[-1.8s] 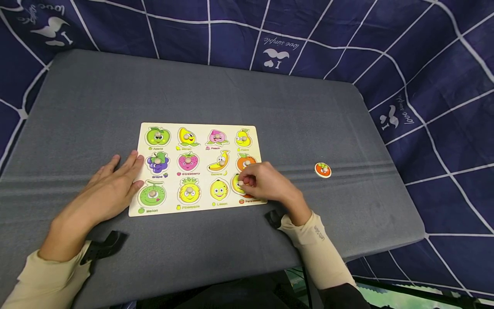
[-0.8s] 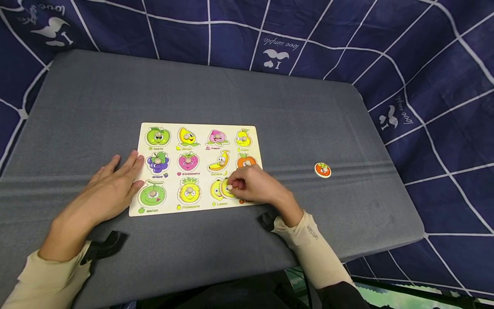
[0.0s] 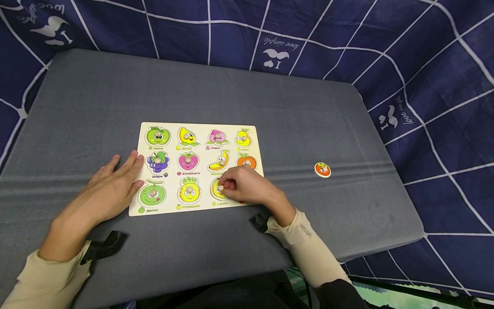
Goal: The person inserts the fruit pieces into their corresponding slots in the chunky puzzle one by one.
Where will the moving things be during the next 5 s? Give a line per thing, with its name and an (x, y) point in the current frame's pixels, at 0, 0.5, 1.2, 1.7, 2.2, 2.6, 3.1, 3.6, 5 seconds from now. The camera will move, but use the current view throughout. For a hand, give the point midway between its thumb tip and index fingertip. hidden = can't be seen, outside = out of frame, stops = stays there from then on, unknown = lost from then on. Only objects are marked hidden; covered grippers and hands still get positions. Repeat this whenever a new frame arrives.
right hand: (218, 191) (216, 192) (216, 191) (217, 191) (223, 189) (231, 186) (242, 183) (251, 181) (283, 173)

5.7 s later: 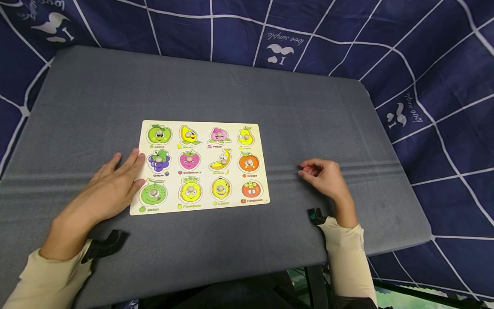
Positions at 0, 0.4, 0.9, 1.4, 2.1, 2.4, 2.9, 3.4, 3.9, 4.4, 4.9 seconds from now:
orange persimmon puzzle piece: (327, 170) (327, 170) (327, 170) (327, 170) (326, 169) (326, 169) (326, 168) (324, 168) (315, 167) (306, 169) (300, 169)
right hand: (299, 171) (305, 170) (316, 169) (325, 170) (329, 170) (329, 171) (329, 171) (328, 170) (318, 170) (309, 171) (303, 172)

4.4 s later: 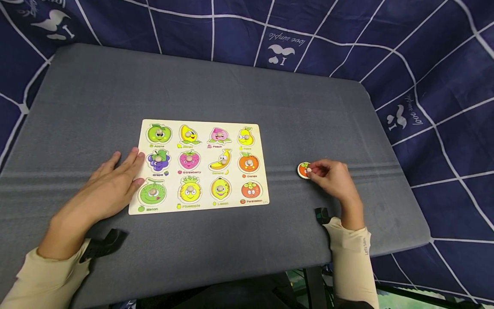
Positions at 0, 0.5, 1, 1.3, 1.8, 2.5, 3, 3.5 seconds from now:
orange persimmon puzzle piece: (306, 170) (300, 170) (295, 172) (291, 172) (282, 173) (269, 179) (260, 184) hidden
right hand: (309, 172) (303, 173) (297, 173) (292, 174) (283, 175) (269, 182) (261, 186) unknown

